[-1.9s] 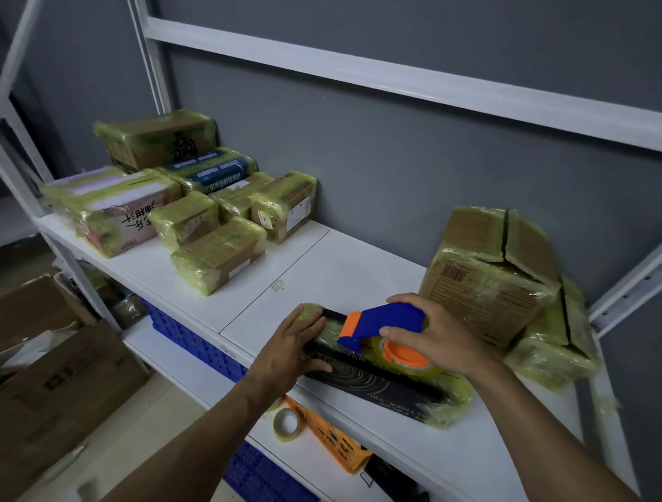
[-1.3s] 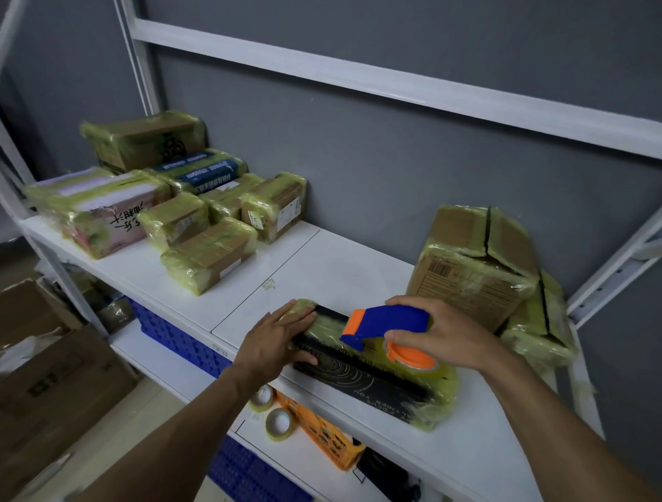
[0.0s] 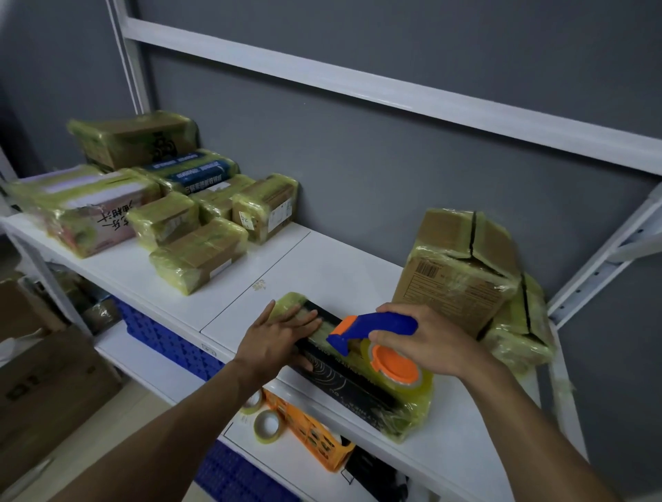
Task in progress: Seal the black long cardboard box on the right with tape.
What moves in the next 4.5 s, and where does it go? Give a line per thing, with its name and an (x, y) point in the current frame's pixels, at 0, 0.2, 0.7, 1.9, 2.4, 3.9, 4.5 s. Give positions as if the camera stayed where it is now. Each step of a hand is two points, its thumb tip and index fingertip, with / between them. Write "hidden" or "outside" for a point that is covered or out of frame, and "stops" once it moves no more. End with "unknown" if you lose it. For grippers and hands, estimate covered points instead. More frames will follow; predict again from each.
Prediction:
long black taped cardboard box: (346, 368) (344, 367) (342, 367) (340, 364) (318, 347) (309, 340) (298, 327)
blue and orange tape dispenser: (381, 341) (388, 344) (386, 348) (403, 359) (399, 354) (410, 375) (407, 372)
left hand: (316, 362)/(322, 313) (314, 362)/(320, 313) (337, 383)/(339, 322) (357, 396)/(352, 331) (329, 372)/(330, 314) (358, 403)/(361, 339) (336, 379)/(342, 323)
right hand: (372, 332)/(372, 312) (378, 336)/(380, 315) (373, 336)/(377, 315) (386, 352)/(390, 329) (383, 345)/(387, 320) (398, 368)/(398, 345) (398, 364)/(400, 342)

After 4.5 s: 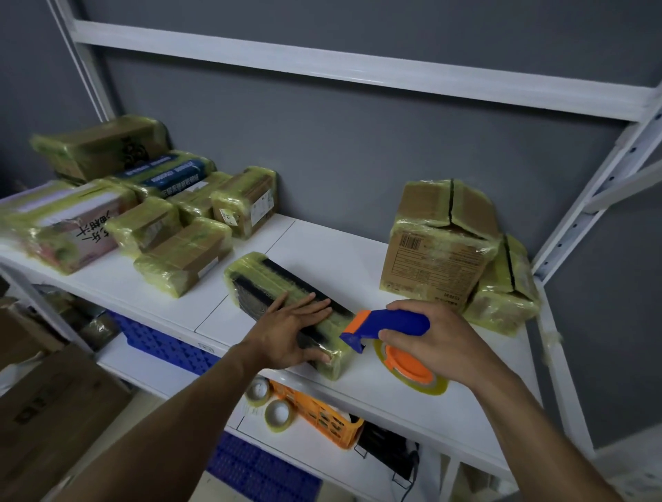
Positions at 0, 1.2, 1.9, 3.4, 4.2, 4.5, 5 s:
long black taped cardboard box: (288, 313) (292, 299) (292, 293) (289, 288) (289, 289) (288, 287) (280, 282)
blue and orange tape dispenser: (394, 340) (407, 360) (402, 378) (363, 356) (363, 352) (364, 360) (394, 346)
left hand: (330, 357)/(331, 304) (335, 350)/(342, 304) (351, 328)/(338, 300) (339, 324)/(334, 299) (335, 326)/(335, 300) (335, 324)/(336, 300) (333, 333)/(323, 293)
right hand: (384, 333)/(385, 313) (400, 355)/(406, 332) (395, 378)/(400, 352) (348, 354)/(359, 348) (344, 352)/(356, 346) (350, 348)/(359, 350) (389, 328)/(391, 325)

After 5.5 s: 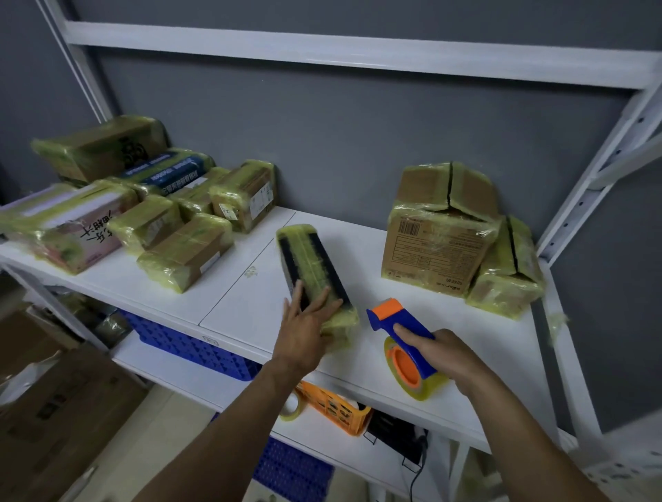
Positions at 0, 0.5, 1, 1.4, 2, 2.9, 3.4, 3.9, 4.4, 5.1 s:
long black taped cardboard box: (314, 282) (311, 276) (311, 276) (311, 276) (311, 276) (311, 276) (311, 276) (311, 276) (311, 276) (313, 266)
blue and orange tape dispenser: (407, 341) (393, 322) (376, 329) (379, 332) (373, 331) (356, 335) (342, 327) (344, 320) (346, 314) (353, 310)
left hand: (331, 339)/(339, 298) (333, 276)/(339, 278) (329, 302)/(336, 299) (318, 287)/(335, 298) (322, 302)/(328, 305) (263, 319)/(266, 318) (268, 319)/(268, 319) (290, 312)/(289, 309) (299, 320)/(302, 308) (312, 317)/(316, 299)
right hand: (395, 326)/(409, 349) (392, 328)/(396, 331) (376, 344)/(376, 335) (376, 347)/(372, 334) (366, 332)/(384, 340) (346, 339)/(381, 337) (327, 323)/(370, 325) (327, 320)/(363, 311) (331, 315)/(368, 311) (339, 310)/(379, 310)

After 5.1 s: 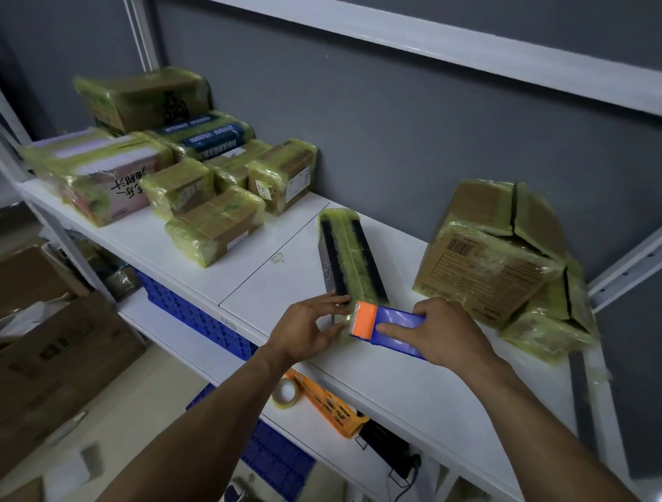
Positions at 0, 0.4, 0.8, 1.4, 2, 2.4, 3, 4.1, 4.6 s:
long black taped cardboard box: (352, 269) (354, 275) (350, 281) (345, 280) (343, 278) (341, 278) (342, 277) (348, 277) (344, 271)
blue and orange tape dispenser: (394, 329) (406, 331) (404, 340) (415, 336) (402, 335) (400, 336) (404, 336) (395, 339) (375, 335)
left hand: (344, 325)/(350, 305) (340, 333)/(343, 320) (347, 343)/(351, 325) (327, 331)/(343, 313) (339, 342)/(346, 321) (321, 333)/(334, 319) (337, 344)/(343, 319) (345, 331)/(334, 316) (350, 323)/(304, 283)
right hand: (379, 327)/(423, 335) (389, 331)/(431, 329) (386, 338)/(431, 339) (399, 337)/(439, 334) (386, 336)/(421, 332) (384, 335)/(425, 340) (389, 335)/(425, 335) (383, 334)/(416, 331) (363, 326)/(399, 332)

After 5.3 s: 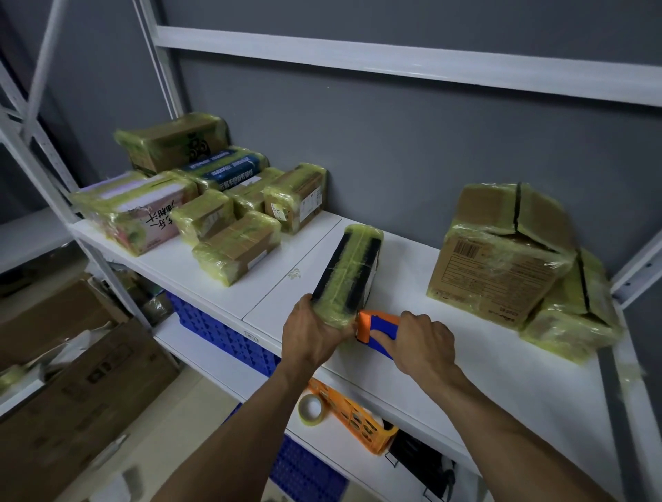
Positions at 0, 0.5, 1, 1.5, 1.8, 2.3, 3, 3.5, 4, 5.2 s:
long black taped cardboard box: (348, 276) (335, 285) (339, 314) (350, 309) (339, 307) (349, 296) stops
blue and orange tape dispenser: (384, 333) (410, 328) (408, 320) (432, 293) (417, 300) (398, 318) (403, 343) (398, 340) (409, 345) (388, 338)
left hand: (361, 323)/(319, 300) (332, 328)/(296, 296) (288, 315)/(301, 277) (378, 349)/(368, 319) (374, 354)/(353, 317) (353, 348)/(353, 306) (348, 316)/(364, 323) (348, 308)/(357, 311) (310, 308)/(313, 316) (304, 333)/(308, 328)
right hand: (373, 327)/(407, 332) (404, 314)/(428, 344) (403, 294)/(417, 326) (435, 268)/(438, 302) (413, 280)/(429, 314) (390, 296)/(411, 329) (397, 329)/(405, 347) (394, 330)/(402, 341) (395, 337)/(424, 349) (361, 338)/(403, 320)

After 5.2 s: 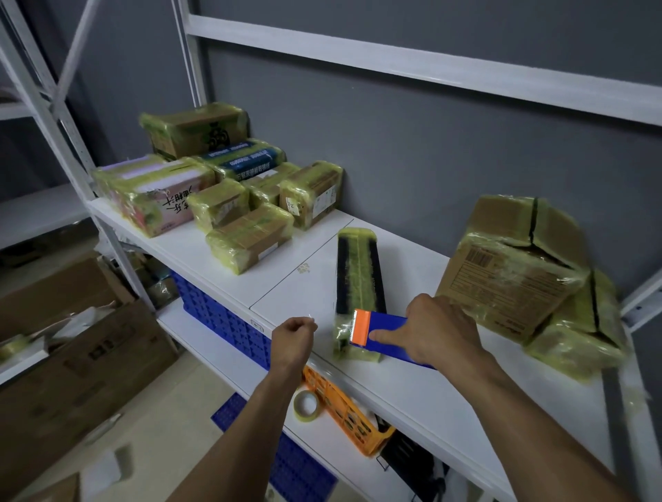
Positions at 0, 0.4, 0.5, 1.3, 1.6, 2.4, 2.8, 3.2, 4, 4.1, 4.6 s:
long black taped cardboard box: (359, 290) (359, 290) (359, 290) (359, 290) (366, 291) (372, 293) (367, 293) (363, 294) (365, 291) stops
blue and orange tape dispenser: (396, 337) (396, 341) (396, 342) (401, 343) (403, 344) (421, 349) (430, 354) (435, 352) (425, 356) (421, 357) (434, 364)
left hand: (311, 326)/(316, 322) (331, 323)/(318, 320) (332, 322)/(315, 318) (348, 338)/(354, 314) (345, 337)/(352, 316) (357, 339)/(365, 323) (344, 334)/(354, 320) (337, 341)/(365, 322) (338, 338)/(363, 322) (332, 333)/(359, 320) (331, 336)/(360, 316)
right hand: (369, 336)/(413, 321) (370, 340)/(410, 328) (371, 341)/(410, 327) (375, 341)/(415, 335) (379, 341)/(416, 338) (395, 346)/(435, 343) (406, 350)/(445, 352) (412, 348)/(451, 346) (401, 350)/(447, 356) (397, 351)/(444, 359) (410, 357)/(446, 364)

